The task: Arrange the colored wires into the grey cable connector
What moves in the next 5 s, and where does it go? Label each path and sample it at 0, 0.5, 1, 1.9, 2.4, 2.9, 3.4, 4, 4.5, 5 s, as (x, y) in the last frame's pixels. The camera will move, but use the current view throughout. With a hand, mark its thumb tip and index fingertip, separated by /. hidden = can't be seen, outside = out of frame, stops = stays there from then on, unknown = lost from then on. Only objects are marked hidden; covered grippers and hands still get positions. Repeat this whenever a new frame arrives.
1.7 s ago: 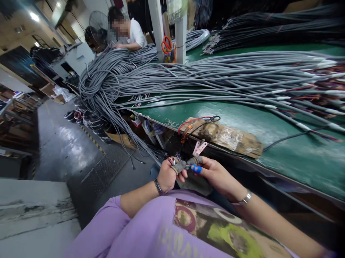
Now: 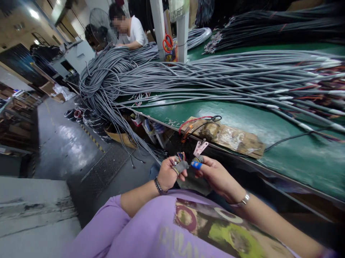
left hand: (189, 162)/(184, 169) (191, 165)/(186, 172) (186, 160)/(183, 169) (187, 161)/(183, 170) (189, 163)/(185, 171) (191, 165)/(185, 173) (195, 168)/(188, 174) (188, 162)/(183, 170) (191, 165)/(185, 172) (191, 165)/(186, 173)
right hand: (190, 164)/(195, 168) (186, 161)/(187, 162) (189, 163)/(191, 166) (189, 162)/(193, 165) (195, 159)/(196, 163) (189, 163)/(191, 166) (188, 164)/(189, 166) (191, 162)/(193, 165) (187, 162)/(188, 164) (188, 163)/(188, 164)

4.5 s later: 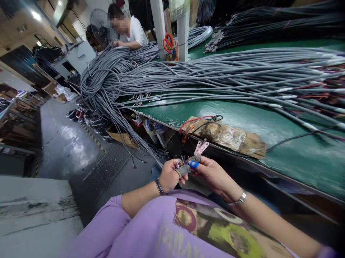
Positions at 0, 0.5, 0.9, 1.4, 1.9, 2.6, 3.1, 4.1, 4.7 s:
grey cable with colored wire ends: (181, 165) (182, 165) (181, 164) (186, 160) (187, 160) (185, 159) (186, 160) (183, 163) (187, 159)
left hand: (191, 165)/(185, 173) (192, 165)/(186, 173) (189, 163)/(185, 171) (198, 160)/(192, 167) (200, 160)/(193, 168) (195, 159)/(189, 166) (196, 158)/(190, 167) (193, 163)/(187, 171) (198, 160)/(192, 167)
right hand: (187, 163)/(189, 164) (188, 163)/(189, 165) (200, 158)/(196, 162) (205, 141)/(196, 149) (207, 140)/(197, 151) (208, 145)/(199, 152) (206, 140)/(196, 147) (196, 164)/(198, 166) (210, 143)/(194, 150)

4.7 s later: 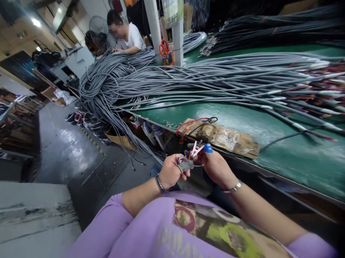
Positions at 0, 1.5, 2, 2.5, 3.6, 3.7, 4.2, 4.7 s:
grey cable with colored wire ends: (184, 161) (183, 159) (182, 162) (181, 160) (183, 168) (184, 170) (179, 162) (178, 163)
left hand: (194, 161)/(189, 168) (190, 159)/(186, 165) (189, 162)/(184, 168) (189, 160)/(184, 168) (193, 170)/(186, 174) (196, 175)/(188, 178) (186, 162)/(182, 167) (185, 163)/(182, 170)
right hand: (205, 144)/(191, 152) (200, 143)/(195, 150) (205, 144)/(194, 151) (203, 146)/(194, 154) (191, 163)/(192, 166) (189, 167)/(189, 168) (191, 166)/(192, 168) (192, 163)/(193, 165)

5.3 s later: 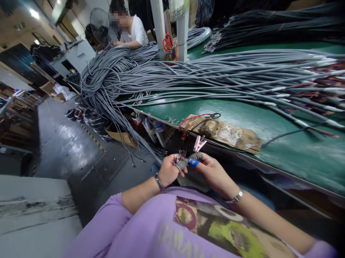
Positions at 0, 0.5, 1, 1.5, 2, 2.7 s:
grey cable with colored wire ends: (181, 159) (180, 160) (180, 159) (182, 161) (174, 155) (179, 158)
left hand: (190, 161)/(185, 166) (188, 160)/(185, 165) (188, 159)/(184, 167) (189, 161)/(185, 168) (180, 152)/(179, 160) (185, 157)/(184, 164)
right hand: (189, 160)/(191, 162) (197, 152)/(199, 155) (188, 159)/(191, 163) (188, 158)/(191, 161) (193, 158)/(197, 163) (190, 160)/(193, 163)

